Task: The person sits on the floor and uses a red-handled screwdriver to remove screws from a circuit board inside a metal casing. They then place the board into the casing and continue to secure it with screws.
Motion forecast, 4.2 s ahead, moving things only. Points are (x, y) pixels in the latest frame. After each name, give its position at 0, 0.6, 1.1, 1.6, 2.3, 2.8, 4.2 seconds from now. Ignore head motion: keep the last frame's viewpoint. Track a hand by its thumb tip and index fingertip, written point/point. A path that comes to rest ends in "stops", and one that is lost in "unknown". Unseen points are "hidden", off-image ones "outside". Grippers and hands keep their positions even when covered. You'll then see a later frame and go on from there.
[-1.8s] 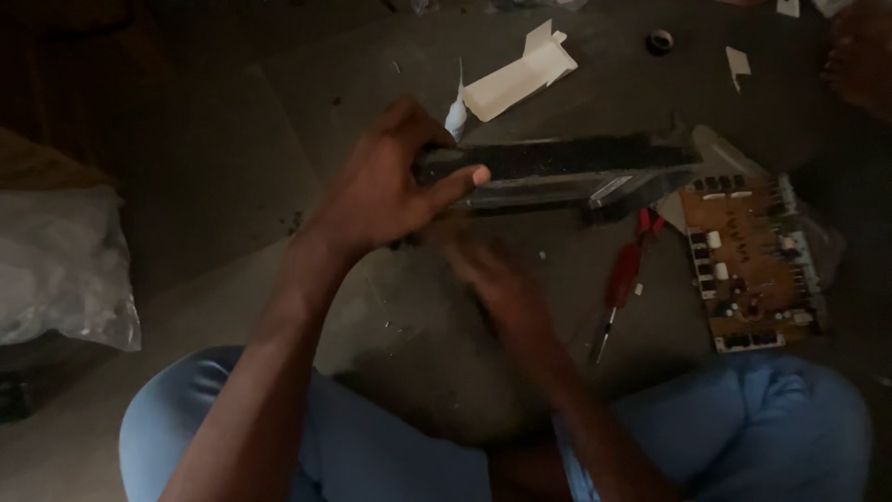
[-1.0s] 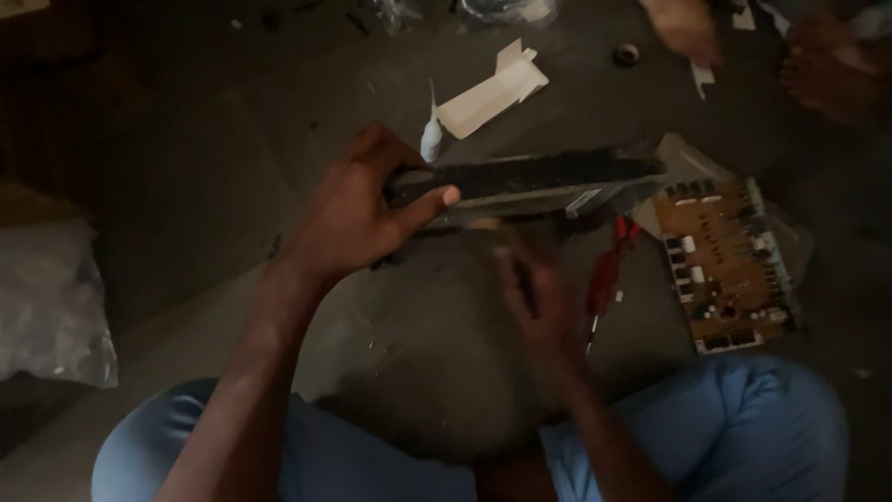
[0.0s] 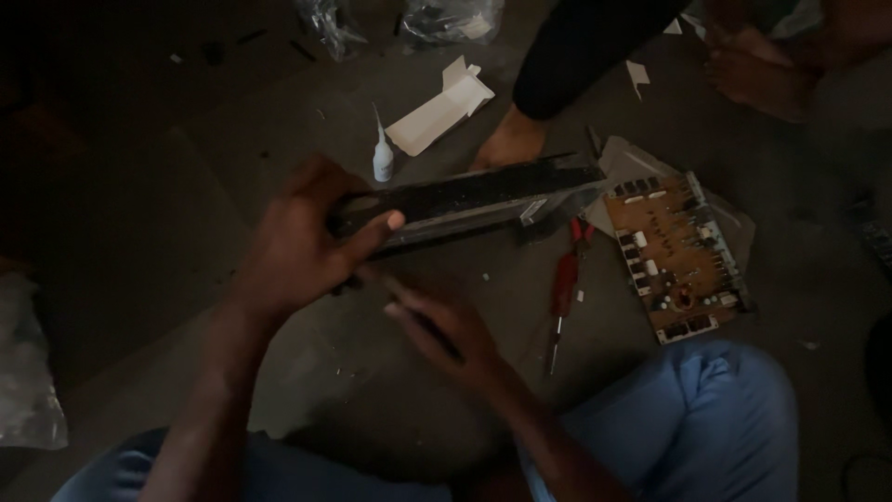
black metal casing: (471, 206) (467, 208) (467, 212) (465, 210) (450, 203) (459, 205) (338, 162)
black-handled paintbrush: (415, 312) (438, 302) (488, 278) (528, 264) (560, 229) (438, 251) (567, 258)
left hand: (396, 223)/(367, 194) (397, 224)/(364, 196) (400, 225)/(360, 198) (394, 220)/(358, 200) (358, 172)/(352, 189) (387, 198)/(354, 200) (206, 188)/(209, 199)
right hand: (405, 311)/(394, 276) (431, 295)/(419, 258) (490, 280)/(478, 239) (515, 262)/(517, 232) (560, 235)/(578, 220) (449, 259)/(444, 242) (552, 248)/(556, 256)

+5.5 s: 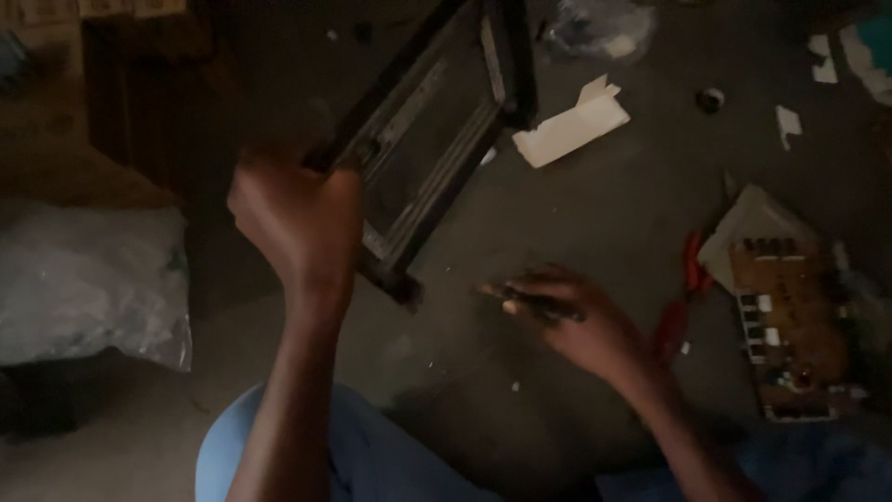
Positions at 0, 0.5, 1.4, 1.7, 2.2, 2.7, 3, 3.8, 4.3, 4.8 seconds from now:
black metal casing: (425, 146) (426, 153) (444, 174) (443, 172) (444, 172) (446, 170) (465, 178) (553, 233) (551, 244) (579, 272)
black-handled paintbrush: (530, 300) (538, 267) (585, 304) (539, 359) (543, 287) (594, 304) (561, 404) (739, 346) (762, 349) (768, 346)
left hand: (322, 184)/(307, 207) (336, 180)/(321, 197) (343, 184)/(328, 207) (339, 184)/(332, 206) (352, 186)/(340, 203) (347, 186)/(333, 198) (364, 193)/(354, 201) (464, 218)/(462, 223) (464, 246)/(451, 250) (501, 284)/(479, 290)
right hand: (519, 313)/(514, 295) (524, 280)/(513, 261) (573, 316)/(570, 290) (526, 348)/(520, 326) (537, 300)/(520, 272) (584, 312)/(576, 278) (567, 383)/(557, 360) (735, 339)/(737, 334) (756, 343)/(763, 341) (767, 340)/(761, 338)

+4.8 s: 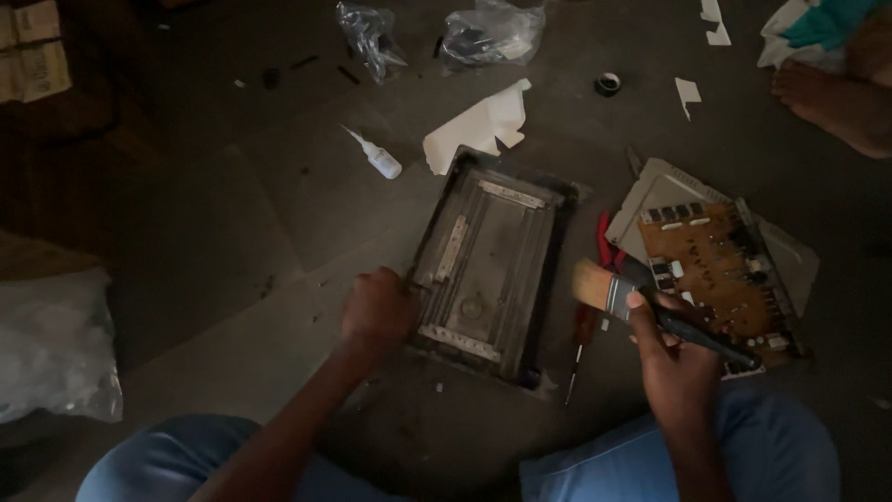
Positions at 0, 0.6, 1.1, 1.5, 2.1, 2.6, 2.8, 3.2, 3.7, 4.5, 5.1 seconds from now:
black metal casing: (488, 268) (494, 289) (481, 292) (481, 291) (484, 288) (482, 288) (481, 287) (478, 288) (486, 286) stops
black-handled paintbrush: (648, 310) (655, 306) (576, 325) (574, 286) (580, 256) stops
brown circuit board: (711, 279) (711, 279) (711, 279) (711, 279) (714, 287) (715, 284) (730, 263) (761, 181) (538, 259) (485, 291) (489, 288)
left hand: (410, 291)/(393, 300) (420, 339)/(408, 334) (416, 327)/(398, 326) (407, 350)/(397, 344) (412, 330)/(395, 323) (429, 311)/(402, 317) (428, 301)/(401, 310) (427, 267)/(412, 268) (470, 285)/(479, 280) (462, 323)/(450, 309) (462, 314)/(449, 309)
right hand: (637, 304)/(639, 303) (657, 295)/(655, 297) (561, 325)/(565, 284) (585, 331)/(573, 282) (750, 257)/(783, 255) (760, 254)/(774, 248) (788, 246)/(804, 237) (843, 199)/(850, 203) (599, 238)/(600, 244) (544, 275)/(548, 277) (544, 270)/(556, 277)

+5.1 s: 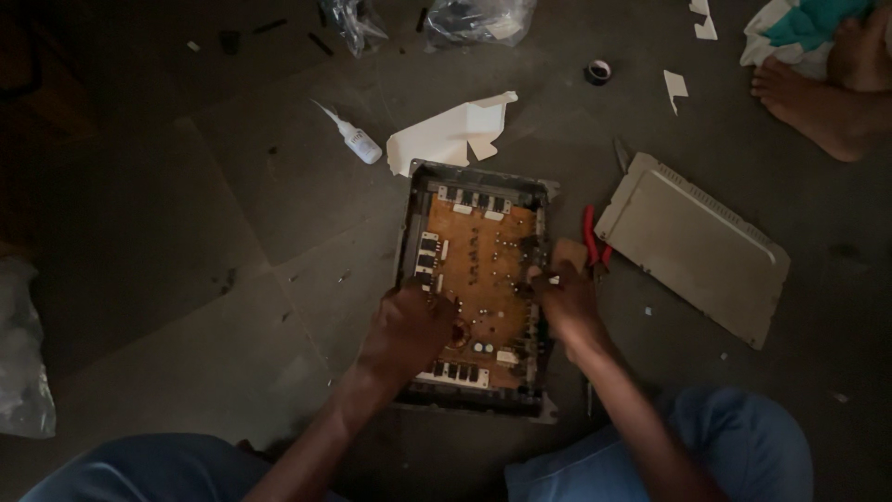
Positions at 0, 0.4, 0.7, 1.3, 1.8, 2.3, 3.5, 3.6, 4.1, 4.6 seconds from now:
left hand: (447, 315)/(433, 309) (451, 322)/(437, 313) (443, 314)/(437, 317) (432, 309)/(429, 316) (430, 311)/(427, 322) (455, 321)/(431, 324) (440, 341)/(442, 324) (443, 347)/(442, 322) (398, 300)/(390, 282) (192, 262)/(178, 257)
right hand: (533, 269)/(543, 275) (536, 281)/(537, 275) (536, 277)/(540, 277) (544, 282)/(540, 277) (542, 278)/(539, 274) (540, 280)/(539, 283) (530, 276)/(538, 287) (530, 276)/(542, 290) (580, 271)/(582, 275) (556, 292)/(572, 290)

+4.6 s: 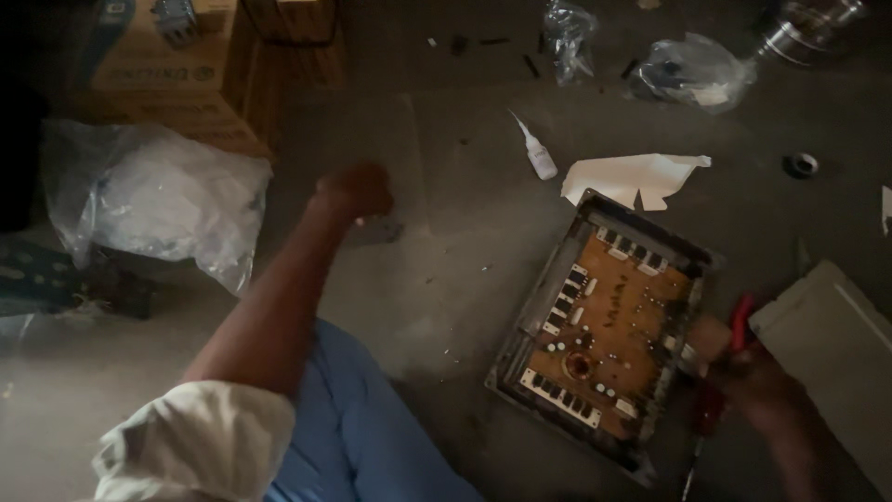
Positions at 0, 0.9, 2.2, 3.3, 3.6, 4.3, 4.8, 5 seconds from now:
red-handled screwdriver: (705, 423) (726, 412) outside outside outside (851, 139) (665, 88) (663, 89)
left hand: (385, 207)/(374, 200) (403, 217)/(393, 210) (634, 283)/(639, 276) (624, 280)/(627, 271) (625, 283)/(632, 279) (614, 248)/(626, 240) (595, 225)/(610, 221) (597, 225)/(611, 217)
right hand: (688, 363)/(703, 369) (709, 382)/(710, 376) outside (890, 322)/outside (875, 324)/outside (768, 223)/(850, 210) (666, 180)/(704, 143) (659, 179)/(696, 143)

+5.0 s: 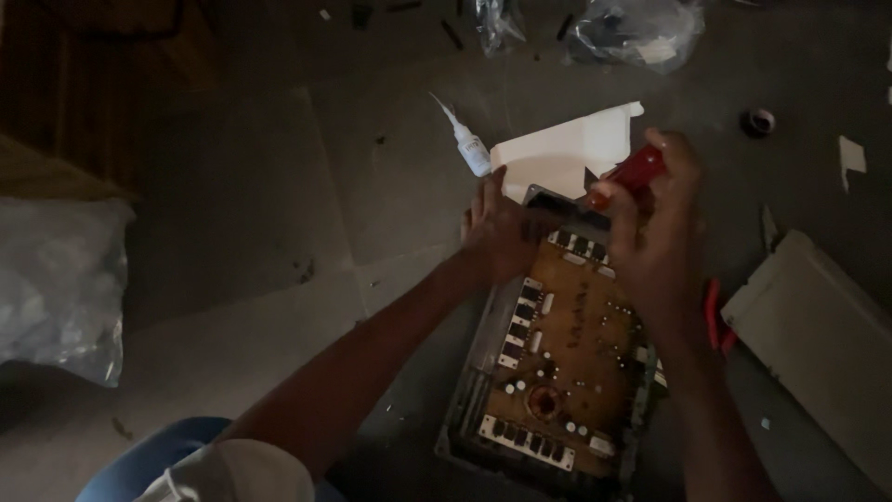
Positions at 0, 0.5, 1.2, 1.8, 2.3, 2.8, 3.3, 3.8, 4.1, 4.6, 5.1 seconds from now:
red-handled screwdriver: (619, 184) (616, 179) (610, 174) (604, 181) (597, 178) (609, 179) (612, 183) (602, 183) (598, 181) (602, 180) (594, 187)
left hand: (546, 230)/(561, 217) (550, 246)/(558, 219) (544, 241)/(561, 218) (539, 259)/(556, 219) (546, 258)/(557, 217) (544, 256)/(558, 221) (546, 260)/(556, 216) (546, 257)/(560, 218) (549, 258)/(561, 217) (536, 262)/(558, 218) (539, 261)/(557, 222)
right hand: (612, 184)/(655, 136) (603, 184)/(653, 139) (581, 185)/(620, 118) (575, 191)/(625, 124) (582, 189)/(618, 125) (575, 180)/(612, 133) (574, 178)/(618, 134) (573, 185)/(609, 138) (580, 188)/(610, 133) (590, 187)/(617, 144) (582, 191)/(594, 134)

